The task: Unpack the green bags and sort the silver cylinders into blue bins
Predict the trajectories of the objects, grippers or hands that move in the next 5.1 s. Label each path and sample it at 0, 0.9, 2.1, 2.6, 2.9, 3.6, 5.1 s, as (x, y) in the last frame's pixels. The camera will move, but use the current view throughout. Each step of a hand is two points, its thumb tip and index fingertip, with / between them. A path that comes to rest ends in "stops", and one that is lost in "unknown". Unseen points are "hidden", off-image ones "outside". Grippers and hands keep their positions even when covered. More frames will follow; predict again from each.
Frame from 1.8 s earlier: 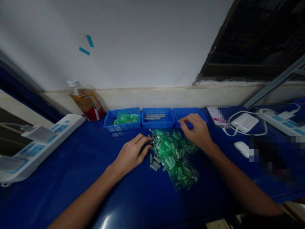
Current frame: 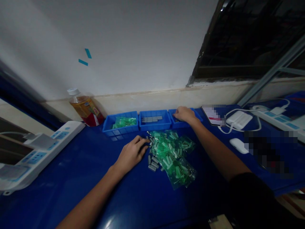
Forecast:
silver cylinder: hidden (153, 145) (159, 117) hidden hidden hidden hidden
right hand: (173, 115)/(176, 116) (152, 148)/(151, 145) (160, 121)/(160, 115) (166, 116)/(168, 116) (172, 132)/(172, 135) (167, 145)/(166, 146) (158, 156)/(158, 153)

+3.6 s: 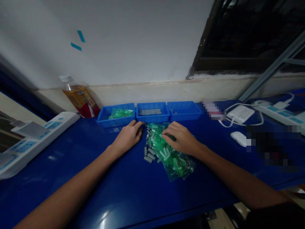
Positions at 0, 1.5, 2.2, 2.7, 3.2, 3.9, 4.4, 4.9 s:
small silver metal piece: hidden (153, 139) (166, 109) hidden hidden hidden hidden hidden
small silver screw: hidden hidden hidden hidden (144, 125) (145, 129) (146, 133) hidden
left hand: (142, 129)/(145, 124) (154, 143)/(153, 144) unknown
right hand: (164, 136)/(163, 137) (154, 146)/(153, 143) (165, 112)/(168, 113) (150, 127)/(151, 126) (145, 127)/(144, 128) (148, 132)/(148, 130) (148, 135)/(146, 135) (177, 112)/(179, 110)

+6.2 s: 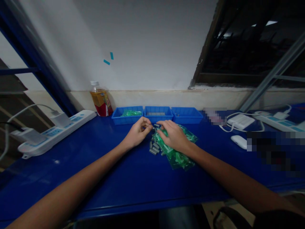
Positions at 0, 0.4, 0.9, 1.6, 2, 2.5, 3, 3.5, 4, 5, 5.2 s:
small silver screw: hidden hidden hidden (156, 127) (178, 108) hidden hidden hidden hidden hidden hidden
small silver screw: hidden hidden hidden hidden hidden (148, 127) (153, 128) (183, 113) hidden hidden hidden
silver cylinder: hidden hidden (156, 125) (156, 125) (156, 125) (156, 125) (156, 126) (156, 126) (156, 126) (157, 113) (154, 113)
left hand: (153, 127)/(150, 125) (153, 126)/(154, 124) (149, 129)/(152, 128) (157, 125)/(153, 130) (150, 131)/(156, 128) (148, 127)/(149, 127) (153, 128)/(151, 124) (154, 129)/(157, 127) (154, 125)/(153, 126) (152, 131)/(157, 131) (151, 131)/(157, 130)
right hand: (159, 131)/(157, 125) (162, 124)/(163, 125) (179, 114)/(182, 113) (155, 131)/(155, 130) (178, 110)/(178, 110) (174, 113)/(176, 115) (155, 132)/(154, 131) (183, 113)/(186, 113) (169, 121)/(169, 118) (159, 114)/(157, 114) (157, 114)/(155, 114)

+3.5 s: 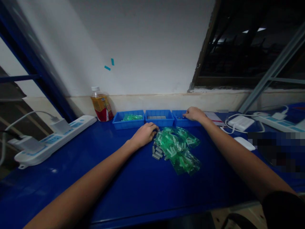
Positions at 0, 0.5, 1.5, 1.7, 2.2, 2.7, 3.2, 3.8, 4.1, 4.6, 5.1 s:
silver cylinder: (158, 129) (157, 129) (158, 116) (155, 116) (154, 118) hidden hidden hidden hidden hidden hidden
silver cylinder: hidden hidden hidden hidden hidden (155, 137) (154, 132) (156, 114) (155, 118) hidden hidden
small silver screw: hidden hidden hidden hidden hidden hidden hidden hidden (150, 137) (147, 129) (154, 133)
left hand: (156, 132)/(159, 130) (156, 129)/(155, 130) (154, 135)/(159, 134) (153, 135)/(159, 133) (152, 136)/(158, 136) (156, 140)/(159, 136) (152, 133)/(154, 132) (149, 135)/(151, 132) (148, 137)/(152, 138) (147, 128)/(148, 128) (153, 130)/(153, 132)
right hand: (183, 115)/(187, 116) (171, 124)/(171, 121) (160, 118)/(158, 117) (158, 117)/(156, 118) (160, 118)/(158, 121) (150, 115)/(154, 117) (162, 133)/(162, 132) (156, 116)/(157, 116) (159, 118)/(156, 120) (151, 119)/(152, 119) (155, 135)/(154, 135)

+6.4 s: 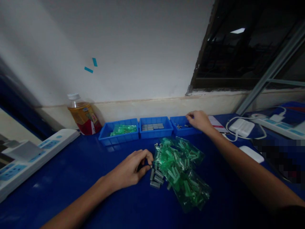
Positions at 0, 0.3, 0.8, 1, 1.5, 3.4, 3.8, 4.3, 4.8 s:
small silver screw: (152, 165) (150, 153) (160, 162) (160, 160) (158, 159) hidden hidden hidden hidden
small silver metal piece: hidden hidden hidden hidden hidden (157, 145) (157, 145) (156, 146) (164, 148)
left hand: (148, 167)/(151, 165) (149, 155)/(149, 155) (158, 161)/(157, 162) (158, 163)/(159, 162) (155, 158)/(157, 162) (156, 147)/(158, 145) (155, 146)/(156, 146) (155, 148)/(157, 147) (166, 146)/(162, 145)
right hand: (188, 117)/(188, 118) (185, 132)/(183, 132) (163, 164)/(161, 164) (162, 161)/(163, 165) (162, 160)/(160, 158) unknown

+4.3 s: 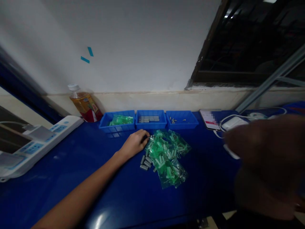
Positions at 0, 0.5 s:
small silver metal piece: (149, 137) (155, 140)
left hand: (148, 138)/(150, 138) (155, 139)/(153, 137)

